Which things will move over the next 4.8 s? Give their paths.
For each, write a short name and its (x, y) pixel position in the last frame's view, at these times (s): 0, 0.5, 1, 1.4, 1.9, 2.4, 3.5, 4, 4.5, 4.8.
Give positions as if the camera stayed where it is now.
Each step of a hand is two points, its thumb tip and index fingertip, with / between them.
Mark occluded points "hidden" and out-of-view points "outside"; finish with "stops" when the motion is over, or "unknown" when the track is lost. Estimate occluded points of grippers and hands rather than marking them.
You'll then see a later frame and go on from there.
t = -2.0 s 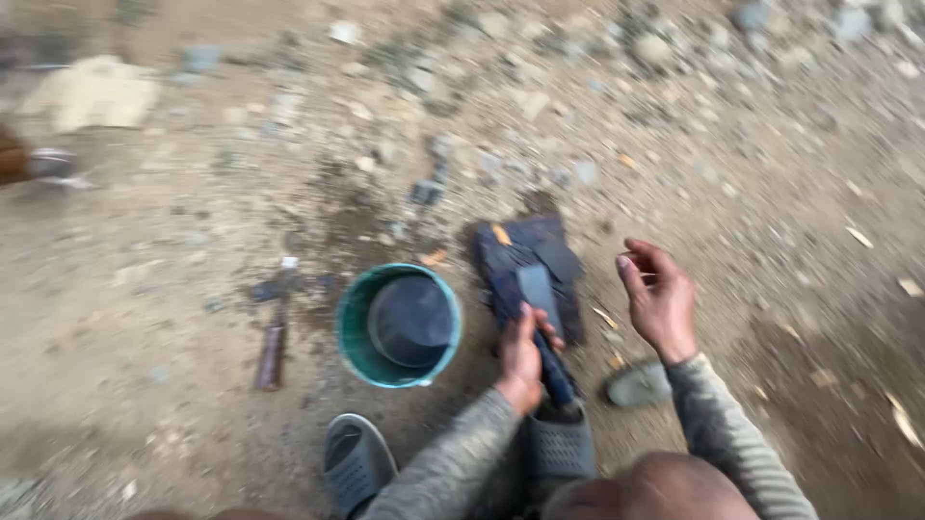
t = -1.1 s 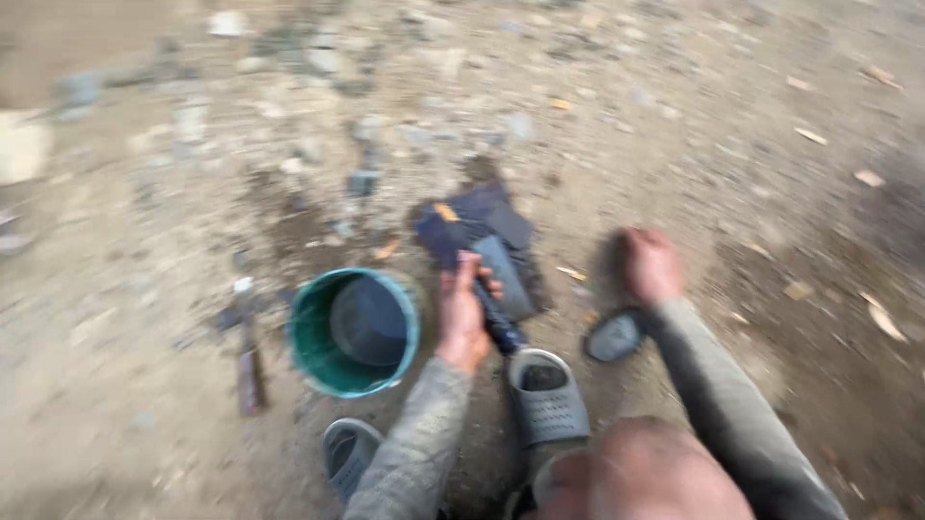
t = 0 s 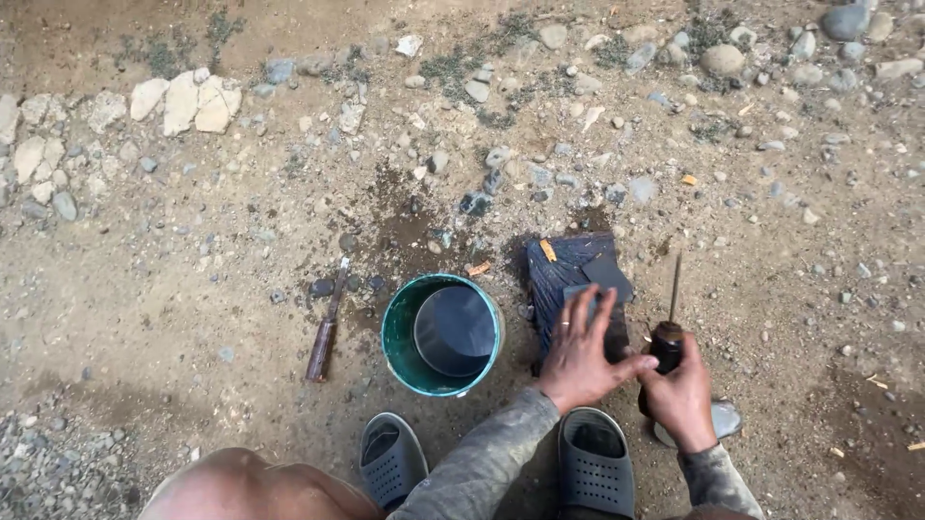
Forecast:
wide chisel with black wrapped handle: (668, 337) (658, 303) (642, 345) (643, 388) (625, 372) (663, 357) (684, 394) (672, 421) (719, 407) (741, 427)
long gray rectangular whetstone: (580, 312) (590, 320) (559, 285) (569, 313) stops
left hand: (651, 364)/(606, 287) (613, 357)/(572, 285) (587, 303)/(570, 277) (461, 323)/(464, 327) (534, 318)/(547, 343) (618, 234)/(611, 222) (497, 382)/(484, 387) (640, 366)/(630, 393) (548, 246)/(548, 227) (407, 196)/(395, 189)
right hand: (636, 351)/(652, 326) (627, 312)/(658, 309) (607, 366)/(642, 356) (639, 377)/(630, 372) (615, 357)/(613, 362) (654, 355)/(664, 352) (663, 383)/(671, 341) (669, 378)/(655, 380) (671, 395)/(677, 352) (655, 386)/(661, 349)

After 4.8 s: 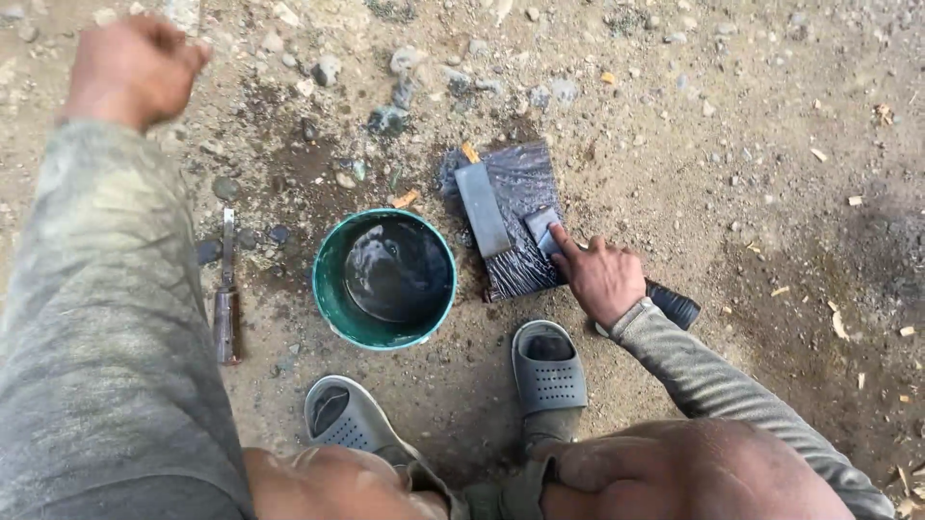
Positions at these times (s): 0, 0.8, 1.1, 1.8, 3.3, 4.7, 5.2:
wide chisel with black wrapped handle: (627, 280) (608, 264) (614, 276) (620, 278) (623, 284) (617, 264) (621, 301)
left hand: (224, 59)/(199, 50) (210, 132)/(193, 140) (225, 136)/(204, 142) (224, 132)/(195, 143) (218, 127)/(199, 134) (234, 131)/(205, 138) (226, 128)/(204, 133)

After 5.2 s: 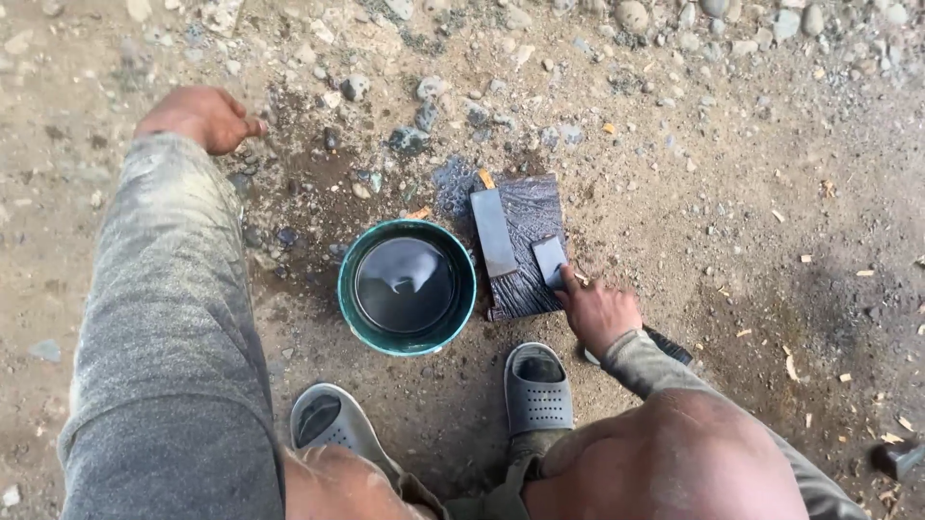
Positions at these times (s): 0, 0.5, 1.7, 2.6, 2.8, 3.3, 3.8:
wide chisel with black wrapped handle: (622, 321) (615, 286) (622, 314) (618, 302) (618, 294) (621, 310) (619, 293)

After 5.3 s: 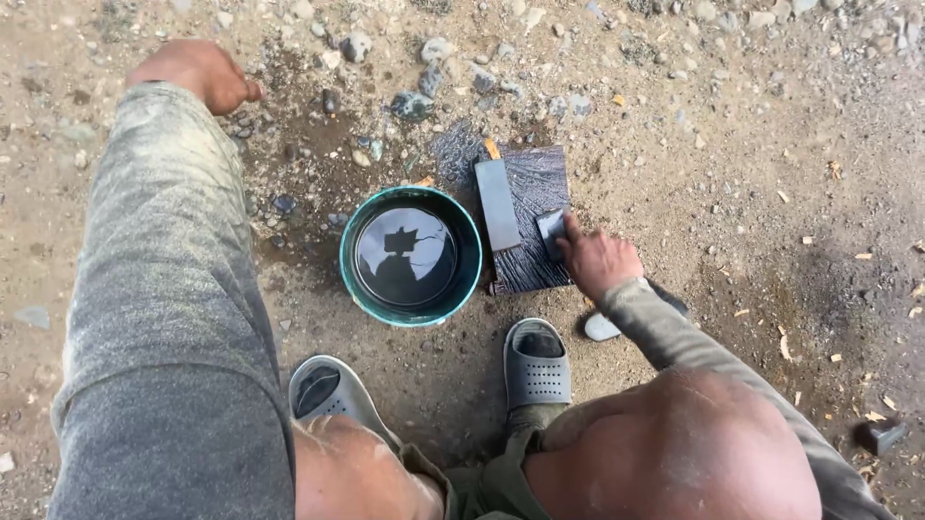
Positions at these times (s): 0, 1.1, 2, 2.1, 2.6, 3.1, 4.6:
wide chisel with black wrapped handle: (617, 270) (624, 273) (609, 239) (609, 226) (602, 252) (592, 258) (591, 280)
left hand: (264, 93)/(232, 93) (215, 111)/(198, 113) unknown
right hand: (562, 243)/(569, 217) (561, 234)/(568, 207) (557, 212)/(567, 192) (574, 202)/(580, 189) (575, 221)/(576, 200) (541, 248)/(540, 227) (536, 244)/(540, 227)

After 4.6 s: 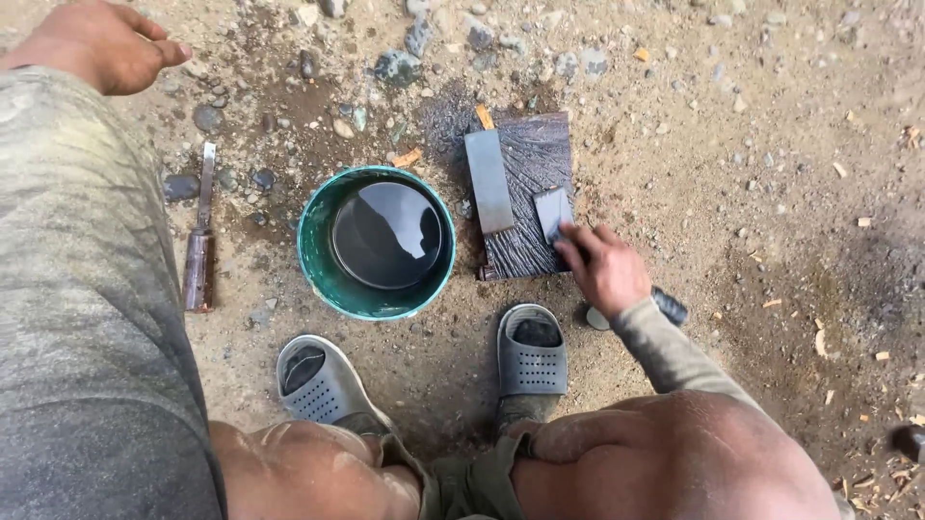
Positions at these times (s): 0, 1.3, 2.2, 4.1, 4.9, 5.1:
wide chisel with black wrapped handle: (619, 274) (618, 246) (623, 277) (629, 307) (667, 332) (663, 319)
small dark flat whetstone: (554, 215) (554, 215) (554, 215) (554, 215) (541, 164) (539, 154)
smooth oval gray stone: (610, 313) (610, 313) (610, 313) (610, 313) (619, 306) (621, 286)
right hand: (560, 232)/(566, 213) (564, 218)/(573, 201) (566, 244)/(575, 228) (642, 257)/(651, 222) (624, 322)/(631, 281) (613, 316)/(638, 284)

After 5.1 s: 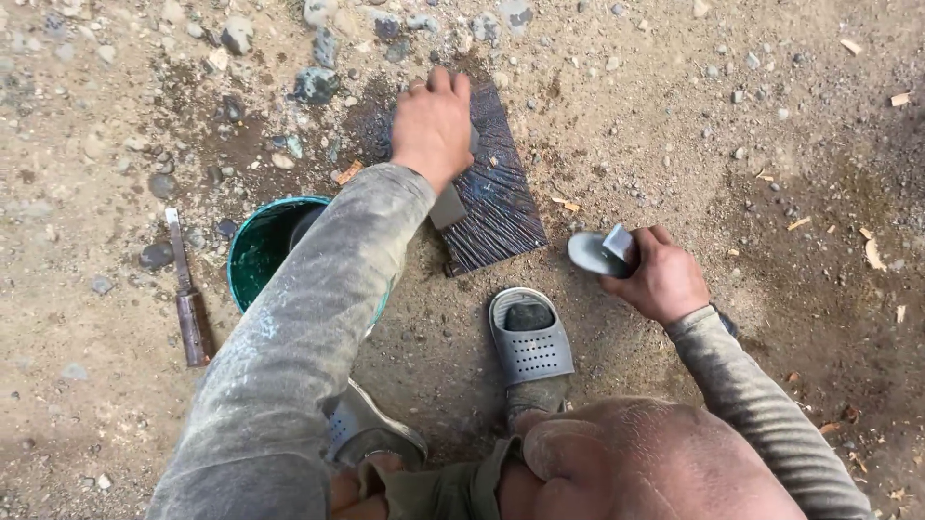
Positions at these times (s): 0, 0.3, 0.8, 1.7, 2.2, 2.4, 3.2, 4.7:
wide chisel with black wrapped handle: (666, 280) (572, 231) (577, 261) (593, 255) (611, 255) (624, 259) (629, 255) (633, 223)
small dark flat whetstone: (468, 140) (453, 118) (459, 132) stops
smooth oval gray stone: (598, 256) (521, 207) (513, 202) (511, 207) (524, 212) (530, 209) (538, 213) (538, 214)
left hand: (464, 151)/(450, 84) (454, 132)/(420, 43) (361, 253)/(353, 257) (546, 256)/(477, 159) (562, 261)/(480, 175) (566, 261)/(491, 177) (565, 262)/(501, 182) (571, 260)/(499, 181)
right hand: (608, 287)/(631, 247) (516, 244)/(567, 222) (560, 191)/(561, 207) (602, 177)/(585, 195) (544, 249)/(534, 210) (541, 246)/(543, 212) (539, 237)/(545, 209) (547, 228)/(553, 200)

